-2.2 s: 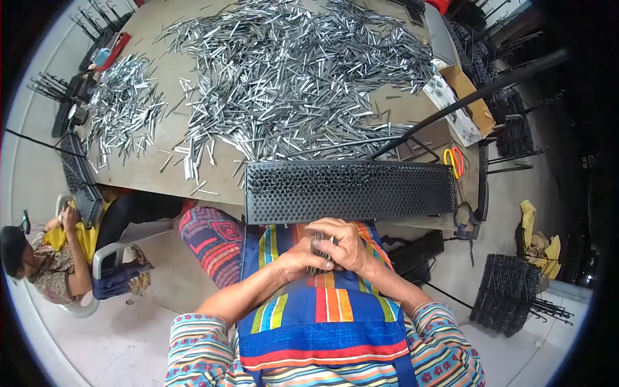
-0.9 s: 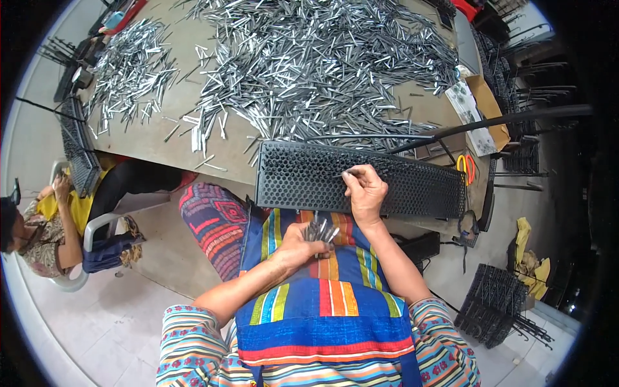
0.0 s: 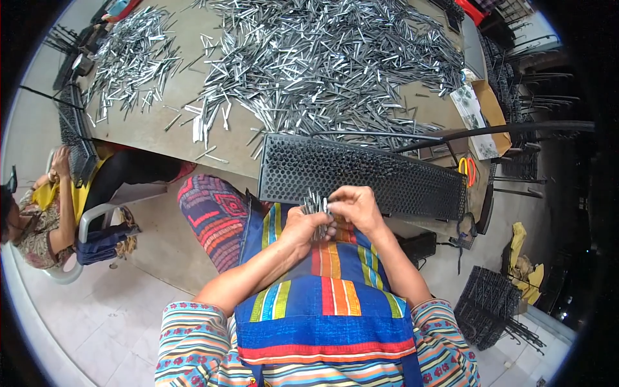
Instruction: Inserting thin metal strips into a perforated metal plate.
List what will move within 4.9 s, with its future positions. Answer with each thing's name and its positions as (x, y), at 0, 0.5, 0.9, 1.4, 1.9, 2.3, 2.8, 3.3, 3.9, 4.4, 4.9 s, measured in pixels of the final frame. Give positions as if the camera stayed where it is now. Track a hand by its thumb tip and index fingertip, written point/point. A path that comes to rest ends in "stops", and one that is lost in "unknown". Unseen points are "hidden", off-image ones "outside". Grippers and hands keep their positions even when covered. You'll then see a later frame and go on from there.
bundle of thin metal strips: (316, 211) (317, 211) (319, 210) (320, 208) (320, 209) (319, 209) (316, 218) (307, 224) (302, 217) (305, 215) (299, 214)
thin metal strip: (326, 206) (355, 169) (347, 173) hidden hidden hidden hidden hidden hidden hidden hidden
thin metal strip: hidden hidden hidden (335, 204) (334, 207) (333, 209) (354, 202) (366, 175) (361, 179) (351, 180) hidden
left hand: (331, 217)/(332, 213) (329, 219)/(329, 214) (332, 217)/(331, 216) (336, 216)/(336, 210) (336, 217)/(338, 212) (334, 217)/(337, 212) (329, 225)/(328, 219) (321, 231)/(320, 225) (315, 225)/(314, 221) stops
right hand: (334, 200)/(335, 199) (358, 171)/(360, 169) (352, 174)/(354, 171) (336, 207)/(337, 204) (337, 205)/(337, 205) (336, 207)/(336, 208) (363, 193)/(363, 193) (369, 178)/(370, 175) (367, 181)/(368, 177) (356, 183)/(357, 179) (320, 207)/(321, 205)

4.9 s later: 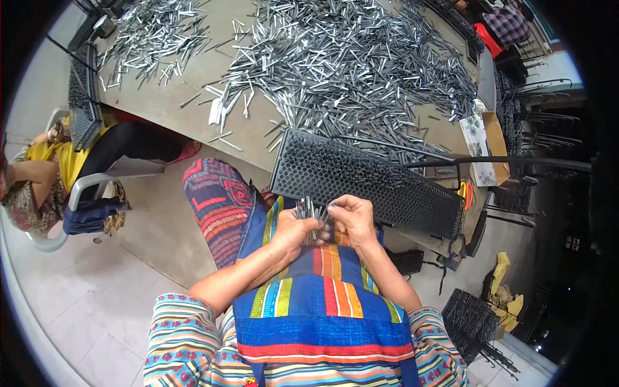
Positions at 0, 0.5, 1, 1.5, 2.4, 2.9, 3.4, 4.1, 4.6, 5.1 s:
bundle of thin metal strips: (309, 213) (293, 211) (282, 213) (281, 208) (275, 206) (273, 206) (278, 203) stops
thin metal strip: (326, 214) (317, 206) (297, 160) (287, 160) (286, 161) (283, 159) hidden hidden hidden hidden
left hand: (322, 222)/(326, 218) (308, 219)/(309, 216) (296, 220)/(297, 217) (294, 216)/(295, 211) (289, 212)/(289, 206) (289, 211)/(287, 207) (294, 206)/(295, 202) (294, 207)/(294, 203) (297, 213)/(296, 203) (297, 212)/(296, 201)
right hand: (329, 209)/(330, 207) (324, 197)/(325, 194) (298, 163)/(299, 160) (293, 162)/(293, 157) (293, 165)/(290, 158) (287, 162)/(287, 159) (293, 190)/(293, 187) (296, 166)/(295, 163) (301, 171)/(300, 165) (295, 165)/(296, 162)

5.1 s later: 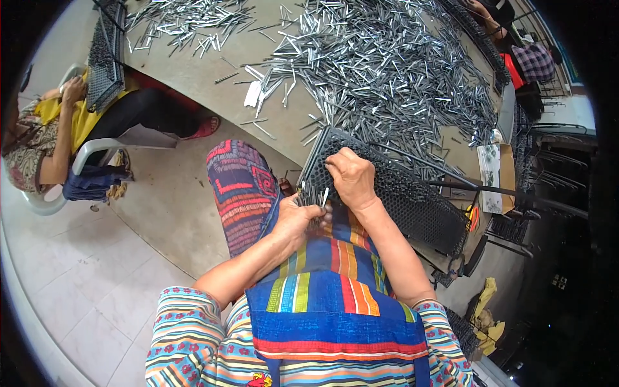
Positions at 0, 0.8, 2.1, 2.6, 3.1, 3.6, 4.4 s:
bundle of thin metal strips: (310, 200) (314, 201) (316, 203) (334, 214) (327, 218) (323, 209) (325, 206)
left hand: (323, 211)/(325, 200) (326, 209)/(327, 204) (330, 210)/(330, 208) (342, 227)/(342, 222) (334, 231)/(337, 221) (336, 217)/(337, 212) (339, 213)/(340, 209)
right hand: (330, 164)/(331, 162) (348, 166)/(350, 162) (354, 172)/(357, 170) (336, 195)/(336, 187) (362, 174)/(364, 171) (342, 206)/(342, 205) (342, 199)/(342, 197)

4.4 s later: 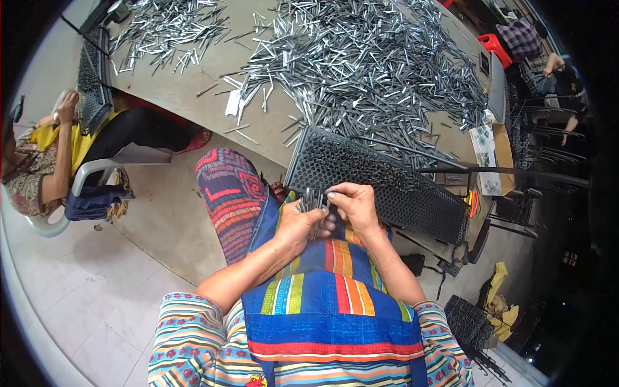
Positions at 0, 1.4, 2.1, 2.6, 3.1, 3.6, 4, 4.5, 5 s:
thin metal strip: hidden hidden hidden hidden (339, 206) (345, 205) (355, 170) hidden hidden
left hand: (326, 209)/(328, 206) (327, 213)/(328, 206) (327, 226)/(327, 217) (324, 223)/(323, 217) (339, 220)/(340, 213) (338, 220)/(338, 215) (334, 216)/(336, 212) (327, 211)/(328, 211) (323, 204)/(322, 203)
right hand: (329, 196)/(329, 194) (329, 203)/(326, 193) (357, 176)/(360, 171) (345, 173)/(345, 168) (339, 206)/(339, 202) (354, 195)/(355, 192) (363, 171)/(364, 168) (352, 174)/(356, 173) (351, 171)/(355, 169)

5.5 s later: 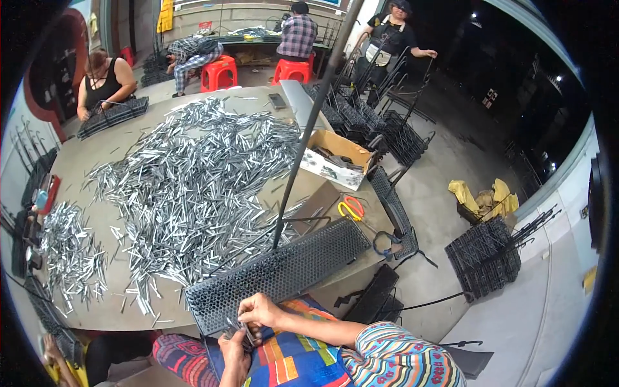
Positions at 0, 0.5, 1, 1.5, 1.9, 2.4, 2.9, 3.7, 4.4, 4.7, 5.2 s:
bundle of thin metal strips: (238, 332) (243, 333) (204, 344) (206, 346) (210, 337) (207, 336) (255, 327) stops
black perforated metal plate with hook rod: (279, 273) (279, 273) (279, 273) (277, 273) (272, 260) (270, 255) stops
left hand: (243, 328)/(244, 324) (251, 331)/(253, 329) (206, 336)/(206, 339) (202, 336)/(203, 339) (204, 327)/(205, 330) (205, 327)/(203, 327) (261, 325)/(261, 322) stops
right hand: (239, 318)/(241, 318) (247, 321)/(249, 319) (290, 290)/(295, 277) (308, 265)/(316, 251) (299, 245)/(304, 231) (297, 243)/(303, 230) (268, 285)/(270, 271) (257, 304)/(258, 313) stops

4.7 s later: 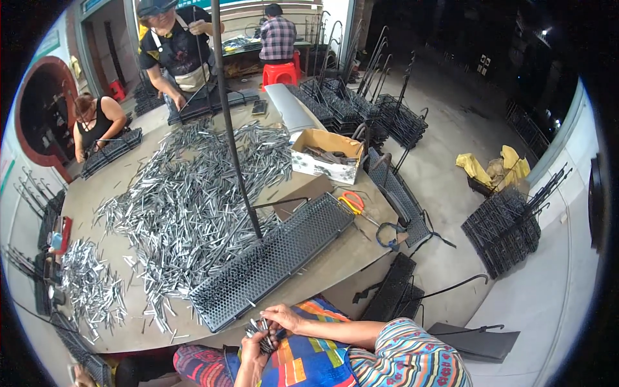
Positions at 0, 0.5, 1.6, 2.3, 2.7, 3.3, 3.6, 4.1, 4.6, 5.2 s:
bundle of thin metal strips: (260, 333) (260, 332) (259, 335) (258, 334) (260, 334) (260, 335) (258, 334) (258, 336) (255, 342) (262, 346)
left hand: (264, 332)/(266, 325) (264, 331)/(266, 326) (265, 333)/(266, 328) (264, 332)/(265, 328) (266, 331)/(266, 328) (267, 331)/(267, 328) (267, 333)/(268, 328) (265, 334)/(266, 330) (264, 338)/(264, 335) (271, 349)/(268, 341)
right hand: (261, 313)/(262, 321) (261, 313)/(262, 321) (262, 321)/(266, 324) (261, 322)/(265, 324) (261, 320)/(264, 322) (264, 322)/(267, 324) (263, 324)/(266, 326) (262, 326)/(265, 327) (272, 311)/(273, 311) (273, 333)/(273, 332)

